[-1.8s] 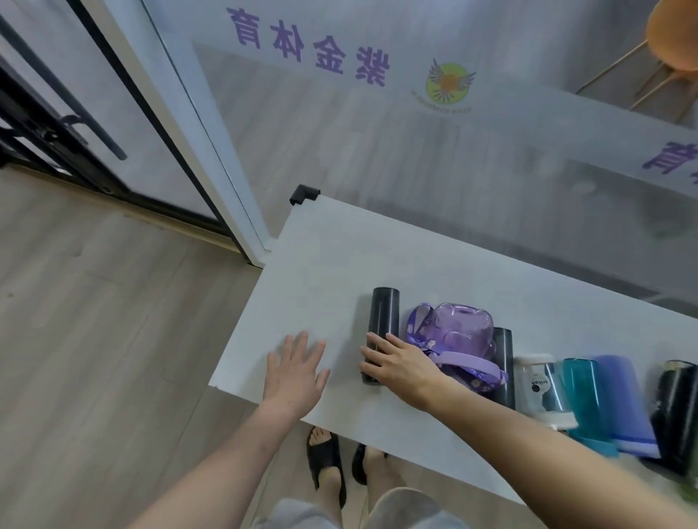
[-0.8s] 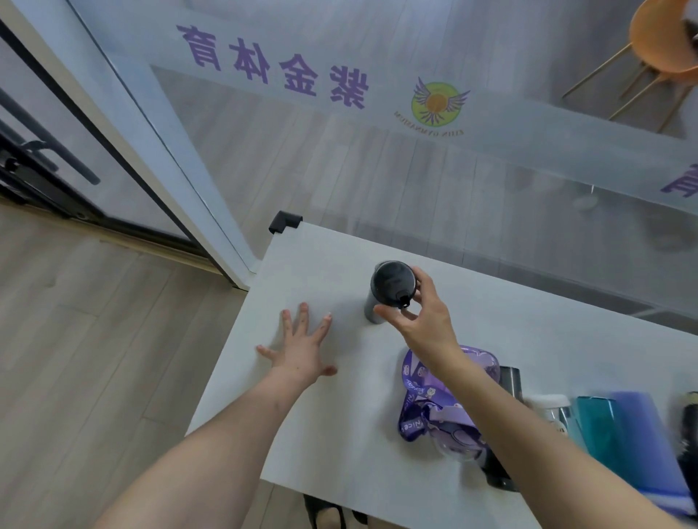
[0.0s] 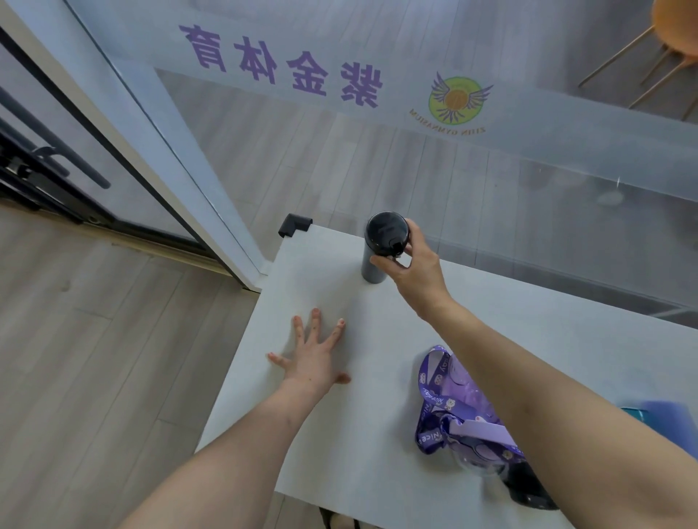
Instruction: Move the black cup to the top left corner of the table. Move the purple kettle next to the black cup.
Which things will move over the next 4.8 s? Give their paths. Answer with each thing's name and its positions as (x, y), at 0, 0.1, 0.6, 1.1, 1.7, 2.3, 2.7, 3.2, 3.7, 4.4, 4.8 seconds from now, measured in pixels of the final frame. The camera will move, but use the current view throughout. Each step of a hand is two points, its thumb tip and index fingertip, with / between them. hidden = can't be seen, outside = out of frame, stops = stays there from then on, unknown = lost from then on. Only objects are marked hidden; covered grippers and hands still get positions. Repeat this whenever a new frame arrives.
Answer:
purple kettle with strap: (469, 417) (469, 417) (469, 417) (469, 417) (469, 360) (476, 341) (484, 350) (477, 341) (478, 333) (467, 294) (468, 293)
left hand: (349, 377)/(342, 319) (350, 378)/(342, 319) (348, 379)/(342, 322) (375, 396)/(375, 338) stops
right hand: (376, 258)/(392, 225) (375, 258)/(392, 224) (444, 320)/(447, 295) (486, 439)/(486, 404) (486, 313)/(476, 311) (515, 284)/(501, 284) (487, 368)/(492, 310) (493, 350)/(477, 301) (479, 335)/(487, 287) (458, 287)/(482, 246) (458, 287)/(484, 247)

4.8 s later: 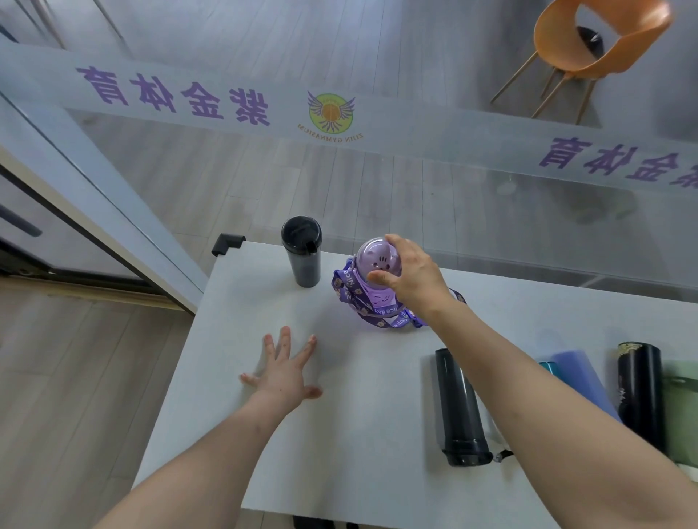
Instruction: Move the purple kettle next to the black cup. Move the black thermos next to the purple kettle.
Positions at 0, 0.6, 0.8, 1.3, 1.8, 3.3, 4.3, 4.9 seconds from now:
black thermos with wrist loop: (461, 408) (461, 408) (461, 408) (461, 408) (461, 408) (499, 330) (492, 283) (490, 280)
left hand: (321, 392)/(315, 336) (321, 392)/(315, 336) (321, 392)/(315, 336) (321, 392)/(315, 336) (322, 392)/(316, 336) (421, 411)/(405, 354) (436, 401)/(418, 345) (437, 401)/(418, 344)
right hand: (369, 273)/(389, 236) (370, 268)/(389, 232) (369, 268)/(389, 233) (368, 268)/(389, 232) (369, 272)/(390, 228) (511, 324)/(500, 316) (483, 294)/(501, 260) (484, 292)/(497, 253)

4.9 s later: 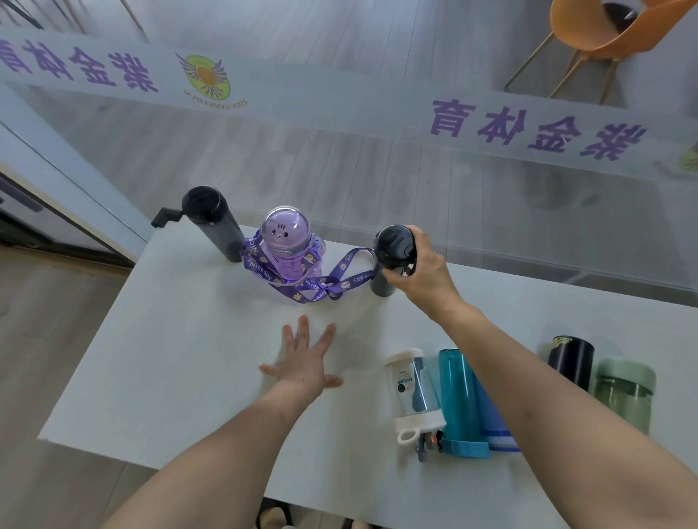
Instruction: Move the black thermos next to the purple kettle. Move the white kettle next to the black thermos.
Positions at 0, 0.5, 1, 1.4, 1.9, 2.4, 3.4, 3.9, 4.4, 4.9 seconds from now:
white kettle with ring handle: (413, 395) (413, 395) (413, 395) (413, 395) (413, 395) (413, 395) (410, 341) (421, 331) (447, 290) (450, 283)
left hand: (341, 381)/(332, 323) (341, 382)/(332, 323) (342, 380)/(332, 324) (342, 380)/(332, 324) (341, 382)/(332, 324) (338, 395)/(340, 340) (339, 393)/(341, 339) (366, 383)/(357, 334) (396, 387)/(388, 329) (396, 386)/(388, 330)
right hand: (383, 270)/(400, 230) (383, 270)/(401, 231) (381, 272)/(398, 232) (378, 273)/(395, 232) (418, 298)/(442, 258) (412, 437)/(394, 400) (428, 312)/(409, 319) (406, 353)/(432, 315) (434, 303)/(460, 278) (439, 296)/(463, 271)

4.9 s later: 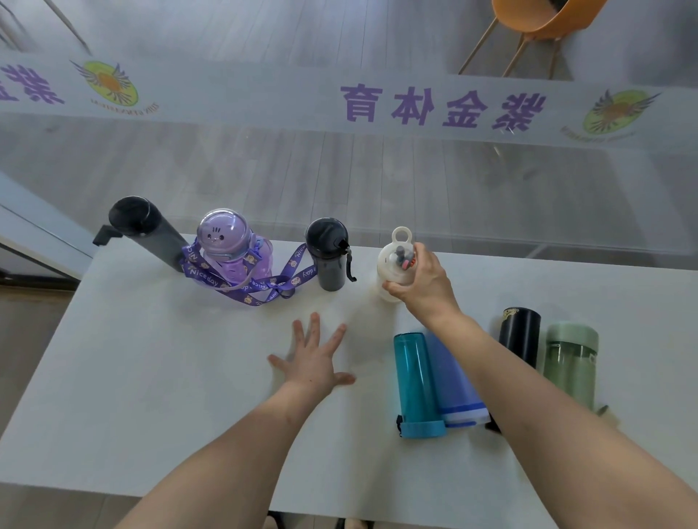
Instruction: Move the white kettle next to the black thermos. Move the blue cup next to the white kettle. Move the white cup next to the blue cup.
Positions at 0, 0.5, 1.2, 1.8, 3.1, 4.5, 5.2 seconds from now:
teal blue cup: (417, 385) (417, 385) (417, 385) (417, 385) (476, 296) (467, 262) (469, 267)
bluish-white cup with blue bands: (456, 384) (456, 384) (456, 384) (456, 384) (456, 384) (453, 366) (447, 370)
left hand: (354, 377)/(342, 322) (354, 377)/(343, 321) (352, 377)/(342, 323) (329, 403)/(335, 362) (389, 363)/(367, 332) (438, 368)/(415, 341) (437, 378)/(406, 356)
right hand: (384, 282)/(406, 255) (384, 280)/(406, 251) (413, 326)/(417, 302) (396, 434)/(389, 401) (466, 312)/(484, 276) (461, 266)/(475, 242) (498, 274)/(515, 253)

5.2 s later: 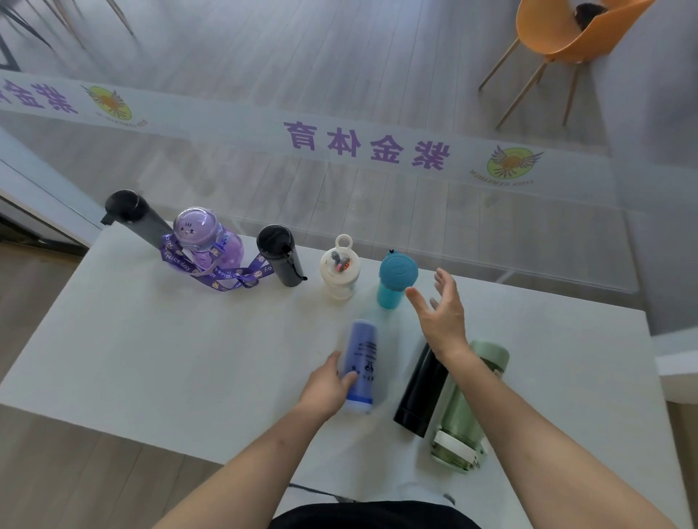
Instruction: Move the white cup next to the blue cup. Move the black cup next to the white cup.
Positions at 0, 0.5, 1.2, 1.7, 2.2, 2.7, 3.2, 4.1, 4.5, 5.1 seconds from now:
bluish-white cup with blue bands: (360, 365) (377, 367) (463, 321) (460, 285) (458, 287) stops
glossy black cylindrical cup: (422, 388) (422, 388) (422, 388) (422, 388) (422, 388) (422, 388) (422, 388) (409, 381) (459, 368) (582, 310)
left hand: (354, 371)/(337, 350) (374, 363)/(368, 360) (411, 346)/(404, 332) (414, 368)/(413, 340) (402, 373)/(400, 345) (398, 377)/(397, 348) (392, 387)/(389, 359) (337, 402)/(337, 372) (373, 406)/(371, 380) (476, 395)/(470, 364)
right hand: (407, 289)/(435, 273) (388, 386)/(384, 368) (454, 343)/(499, 314) (450, 289)/(477, 263) (448, 293)/(475, 265) (449, 295)/(474, 268) (454, 360)/(451, 349) (414, 415)/(389, 380) (445, 390)/(474, 350) (568, 318)/(596, 289)

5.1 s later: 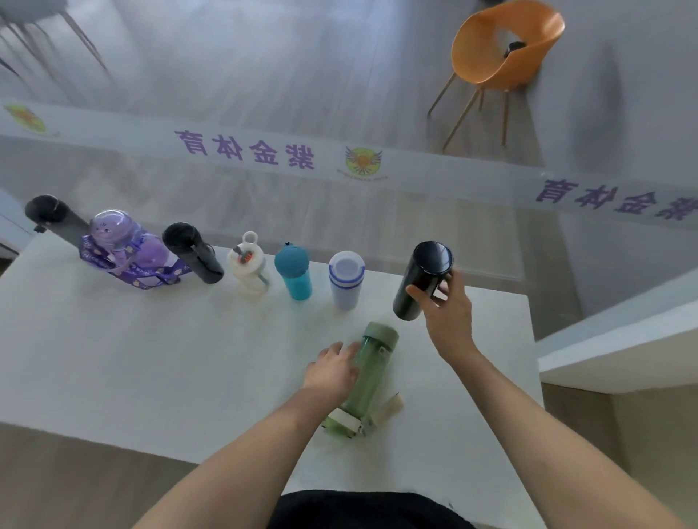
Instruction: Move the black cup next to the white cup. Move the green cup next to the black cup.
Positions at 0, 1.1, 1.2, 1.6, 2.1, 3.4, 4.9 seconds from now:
glossy black cylindrical cup: (422, 280) (403, 281) stops
translucent green cup: (363, 377) (363, 377) (363, 377) (363, 377) (362, 377) (458, 325) (462, 294)
left hand: (356, 366)/(356, 341) (358, 374)/(358, 345) (357, 374)/(358, 345) (357, 374)/(357, 345) (366, 390)/(351, 354) (426, 340)/(408, 342) (379, 362)/(371, 343)
right hand: (411, 288)/(436, 264) (394, 294)/(412, 264) (395, 295)/(412, 266) (394, 295)/(412, 265) (391, 368)/(396, 349) (457, 334)/(481, 304) (451, 296)/(486, 271)

